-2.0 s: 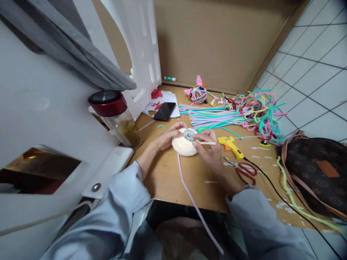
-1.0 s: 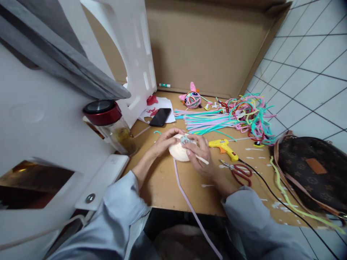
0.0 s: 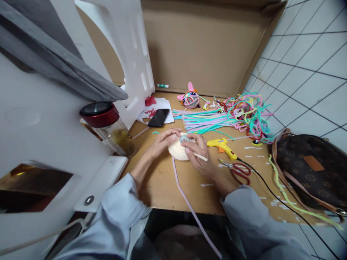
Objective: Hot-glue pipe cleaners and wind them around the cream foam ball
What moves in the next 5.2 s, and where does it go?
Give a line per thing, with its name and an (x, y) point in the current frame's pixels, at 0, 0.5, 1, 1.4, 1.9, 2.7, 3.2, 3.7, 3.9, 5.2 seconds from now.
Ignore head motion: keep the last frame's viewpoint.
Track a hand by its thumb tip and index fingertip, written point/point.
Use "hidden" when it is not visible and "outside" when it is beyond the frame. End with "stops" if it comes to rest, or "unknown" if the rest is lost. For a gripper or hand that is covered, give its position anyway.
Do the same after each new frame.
yellow hot glue gun: (222, 146) (222, 146) (222, 146) (222, 146) (219, 144) (209, 133) (207, 134) stops
cream pipe cleaner: (198, 156) (198, 154) (195, 148) (191, 143) (185, 136) stops
left hand: (177, 138)/(179, 138) (187, 165)/(182, 137) (185, 158)/(183, 137) (181, 157)/(176, 134) (177, 156)/(174, 133) (179, 161)/(179, 137) stops
right hand: (187, 149)/(180, 146) (186, 149)/(180, 145) (183, 151)/(182, 141) (216, 130)/(214, 128) (216, 148)/(224, 147) (205, 139)/(212, 134) (204, 139)/(210, 135) stops

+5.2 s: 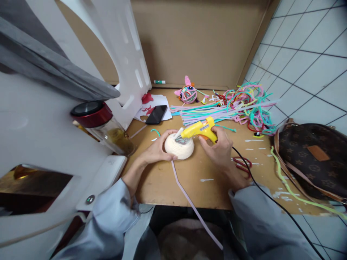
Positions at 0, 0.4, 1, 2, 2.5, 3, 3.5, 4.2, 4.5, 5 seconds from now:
yellow hot glue gun: (201, 129) (209, 125) (214, 139) (221, 143) stops
cream pipe cleaner: (179, 132) (179, 132) (179, 132) (192, 132) (191, 138) (188, 146) (187, 148) (185, 149) (185, 151) (190, 145)
left hand: (177, 159)/(179, 133) (177, 158)/(178, 133) (177, 158)/(177, 133) (177, 159)/(178, 134) (177, 159)/(179, 134) (177, 160)/(179, 134) (178, 159)/(179, 134) (173, 138)/(178, 135) (174, 141)/(178, 135) (174, 142)/(178, 135)
right hand: (201, 136)/(207, 131) (207, 131)/(212, 129) (216, 143)/(221, 138) (185, 138)/(183, 141) (185, 141)/(183, 144) (182, 146)/(181, 150) (181, 147)/(178, 149) (179, 148)/(176, 151) (179, 150)/(177, 154) (181, 147)/(181, 150)

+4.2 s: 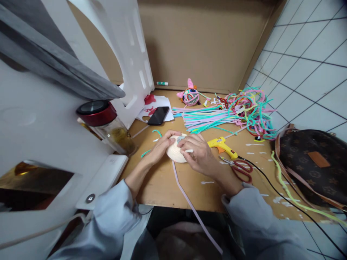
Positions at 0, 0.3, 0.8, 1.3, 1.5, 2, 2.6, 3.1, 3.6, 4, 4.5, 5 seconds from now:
cream pipe cleaner: (188, 151) (187, 153) (193, 147) (193, 144) (193, 144) (196, 146) (195, 142) stops
right hand: (182, 150)/(179, 153) (181, 152)/(179, 155) (183, 148)/(183, 151) (184, 147)/(184, 149) (184, 148)/(183, 150) (186, 148)/(185, 150) (189, 145)/(189, 148) stops

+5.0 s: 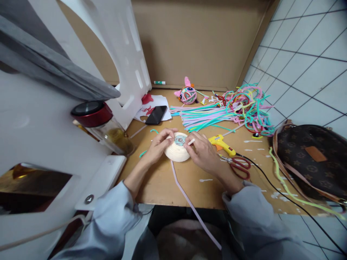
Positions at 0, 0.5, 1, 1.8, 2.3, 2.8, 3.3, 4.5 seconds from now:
left hand: (174, 140)/(173, 139) (172, 139)/(173, 139) (180, 150)/(174, 139) (183, 152)/(174, 139) (183, 151)/(176, 139) (182, 151)/(177, 139) (182, 149)/(175, 137) (180, 148)/(174, 134)
right hand: (185, 144)/(185, 147) (186, 144)/(185, 147) (186, 143)/(185, 146) (186, 144)/(185, 147) (186, 143)/(186, 146) (187, 143)/(186, 146) (186, 143)/(186, 146) (208, 129)/(205, 129)

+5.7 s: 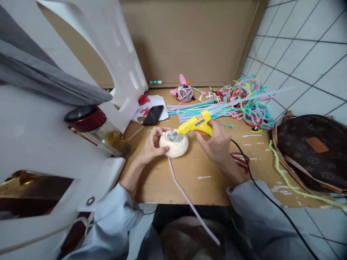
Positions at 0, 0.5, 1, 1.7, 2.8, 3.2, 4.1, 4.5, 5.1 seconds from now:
yellow hot glue gun: (197, 124) (190, 121) (190, 122) (190, 122) (192, 123) (193, 124) (194, 123) (207, 124) (221, 140)
right hand: (197, 129)/(203, 123) (191, 127)/(196, 121) (190, 128)/(194, 122) (192, 127)/(195, 122) (195, 127)/(197, 122) (195, 129)/(198, 124) (196, 130)/(201, 124) (204, 130)/(209, 129) (197, 135)/(198, 129)

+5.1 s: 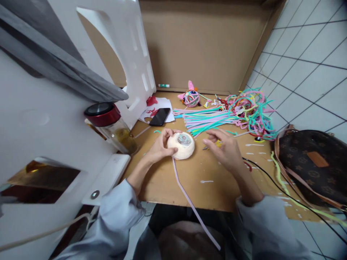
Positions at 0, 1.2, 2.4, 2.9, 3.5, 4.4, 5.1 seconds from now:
cream pipe cleaner: (173, 136) (193, 137) (192, 139) (192, 139) (190, 140) (186, 143) (185, 145)
right hand: (204, 140)/(204, 135) (187, 140)/(190, 144) (187, 143)/(189, 146) (186, 142)/(188, 146) (187, 144)/(187, 146) (187, 143)/(181, 145) (189, 144)/(181, 147)

